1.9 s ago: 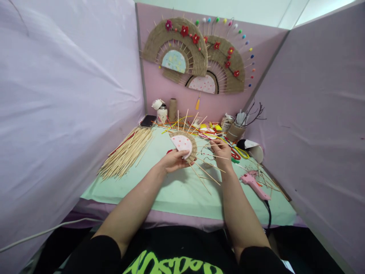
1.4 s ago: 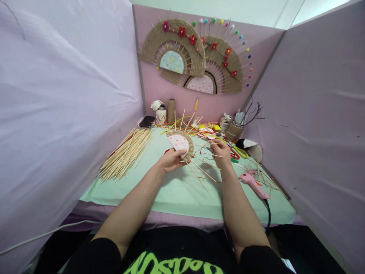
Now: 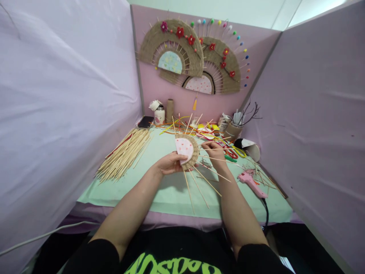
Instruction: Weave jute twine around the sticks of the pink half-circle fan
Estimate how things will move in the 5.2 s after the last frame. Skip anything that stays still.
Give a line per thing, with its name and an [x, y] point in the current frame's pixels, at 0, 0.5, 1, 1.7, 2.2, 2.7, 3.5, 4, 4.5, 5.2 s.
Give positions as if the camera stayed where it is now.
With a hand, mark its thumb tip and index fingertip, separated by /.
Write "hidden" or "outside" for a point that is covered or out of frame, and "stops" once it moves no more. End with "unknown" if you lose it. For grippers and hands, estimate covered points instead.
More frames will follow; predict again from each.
pink half-circle fan with sticks and red tassel: [188, 149] [183, 144] [173, 139] [178, 141] [176, 140] [183, 144] [183, 145] [177, 141] [180, 142] [189, 152]
strand of jute twine: [202, 150] [198, 152] [194, 153] [193, 154] [203, 149] [195, 152] [200, 151] [207, 145] [204, 146] [205, 147]
left hand: [188, 158]/[193, 154] [185, 152]/[191, 147] [179, 145]/[183, 139] [184, 148]/[187, 141] [182, 147]/[188, 142] [186, 152]/[190, 147] [184, 152]/[190, 148] [180, 148]/[185, 144] [179, 150]/[186, 145] [187, 163]/[196, 156]
right hand: [202, 144]/[203, 145] [197, 148]/[198, 150] [195, 146]/[194, 147] [194, 150]/[197, 150] [213, 144]/[209, 151] [194, 150]/[188, 149] [202, 146]/[203, 145] [220, 141]/[221, 139] [210, 144]/[209, 143] [208, 141]/[208, 144]

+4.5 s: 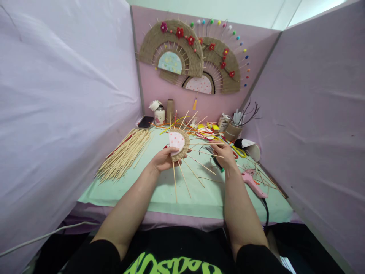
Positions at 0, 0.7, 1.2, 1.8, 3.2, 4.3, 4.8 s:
pink half-circle fan with sticks and red tassel: [180, 142] [189, 152] [188, 152] [180, 144] [193, 165] [189, 165] [183, 159]
left hand: [179, 150]/[186, 145] [187, 163]/[196, 156] [189, 161]/[195, 155] [182, 152]/[186, 145] [191, 161]/[196, 160] [190, 162]/[195, 162] [184, 155]/[192, 152]
right hand: [210, 144]/[209, 143] [208, 141]/[207, 144] [207, 141]/[207, 144] [217, 139]/[219, 140] [204, 143]/[203, 145] [204, 142]/[203, 144] [226, 137]/[225, 138]

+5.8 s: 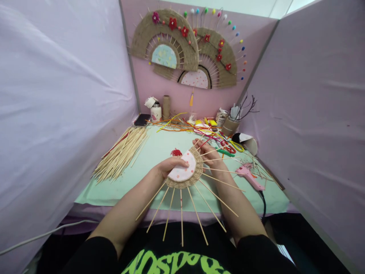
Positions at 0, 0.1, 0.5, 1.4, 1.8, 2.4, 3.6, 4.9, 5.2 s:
pink half-circle fan with sticks and red tassel: [185, 168] [186, 168] [187, 168] [189, 173] [189, 174] [190, 172] [191, 174] [184, 157] [184, 158]
strand of jute twine: [195, 143] [196, 142] [200, 142] [208, 142] [191, 149] [194, 146] [209, 142] [204, 149] [204, 150]
left hand: [189, 168]/[193, 167] [189, 168]/[193, 166] [190, 167]/[194, 164] [192, 172]/[196, 170] [192, 173]/[198, 164] [194, 171]/[199, 154] [195, 173]/[200, 156] [187, 155]/[186, 140] [186, 157]/[186, 146]
right hand: [195, 142]/[197, 140] [197, 142]/[198, 139] [202, 138]/[205, 136] [222, 134]/[227, 130] [189, 147]/[189, 141] [194, 145]/[194, 139] [219, 134]/[222, 132] [207, 149]/[207, 147] [206, 152]/[206, 149]

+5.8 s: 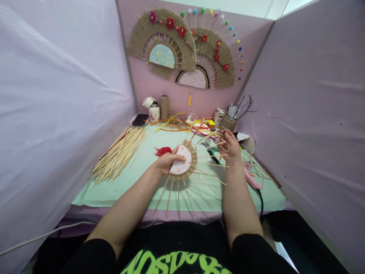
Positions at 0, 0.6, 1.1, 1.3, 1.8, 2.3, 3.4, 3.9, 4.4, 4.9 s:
pink half-circle fan with sticks and red tassel: [184, 161] [183, 162] [178, 152] [177, 151] [176, 151] [176, 151] [174, 149] stops
strand of jute twine: [211, 139] [216, 139] [198, 145] [195, 156] [196, 155] [202, 145] [200, 141] [191, 152] [191, 152] [205, 142]
left hand: [187, 160]/[188, 149] [187, 161]/[189, 149] [179, 150]/[178, 139] [178, 148]/[177, 137] [177, 148]/[176, 136] [177, 148]/[176, 137] [174, 145]/[172, 136] [172, 143]/[173, 138] [173, 144]/[173, 140] [176, 145]/[175, 141]
right hand: [225, 133]/[225, 131] [237, 131]/[238, 130] [200, 144]/[200, 145] [195, 155]/[195, 159] [198, 154]/[197, 159] [210, 139]/[211, 142] [204, 138]/[203, 141] [192, 152]/[191, 155] [194, 152]/[192, 153] [216, 134]/[218, 133]

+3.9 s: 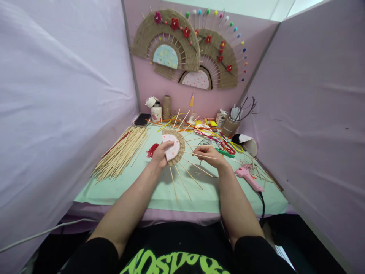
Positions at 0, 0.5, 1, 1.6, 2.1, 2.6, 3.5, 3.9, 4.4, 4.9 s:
pink half-circle fan with sticks and red tassel: [173, 147] [173, 147] [174, 147] [167, 143] [167, 143] [169, 144] [168, 142] [167, 142] [169, 142] [162, 140]
strand of jute twine: [193, 153] [193, 152] [207, 143] [196, 147] [189, 158] [187, 161] [188, 161] [191, 157] [203, 142] [196, 148]
left hand: [174, 143]/[174, 139] [175, 144]/[175, 140] [177, 146]/[177, 141] [169, 139]/[168, 136] [170, 139]/[170, 136] [170, 139]/[177, 135] [169, 138]/[175, 133] [167, 138]/[170, 133] [170, 138]/[169, 135] [162, 136]/[161, 131]
right hand: [194, 153]/[193, 155] [195, 153]/[194, 153] [219, 135]/[220, 135] [200, 149]/[197, 147] [194, 161]/[190, 161] [191, 164]/[188, 164] [192, 164]/[188, 165] [194, 160]/[192, 161] [210, 138]/[211, 142] [198, 147]/[198, 150]

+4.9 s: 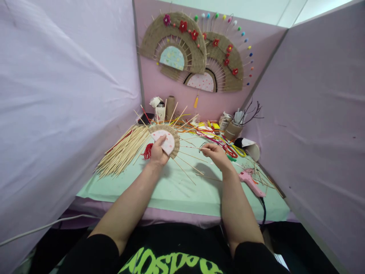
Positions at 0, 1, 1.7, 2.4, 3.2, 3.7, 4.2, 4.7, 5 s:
pink half-circle fan with sticks and red tassel: [165, 140] [170, 142] [179, 144] [168, 139] [162, 135] [156, 135] [162, 136] stops
strand of jute twine: [199, 149] [184, 151] [193, 152] [184, 155] [203, 145] [192, 148] [180, 161] [180, 161] [183, 156]
left hand: [166, 136]/[165, 131] [169, 137]/[174, 134] [187, 150]/[188, 142] [176, 139]/[181, 136] [170, 135]/[173, 133] [163, 133]/[166, 132] [167, 133]/[171, 134] [166, 133]/[169, 134] [167, 133]/[168, 133]
right hand: [201, 149]/[201, 151] [186, 158]/[183, 148] [187, 151]/[184, 152] [185, 152]/[180, 151] [207, 141]/[206, 145] [195, 149]/[195, 153] [180, 166]/[182, 171] [181, 166]/[182, 170] [186, 161]/[187, 165]

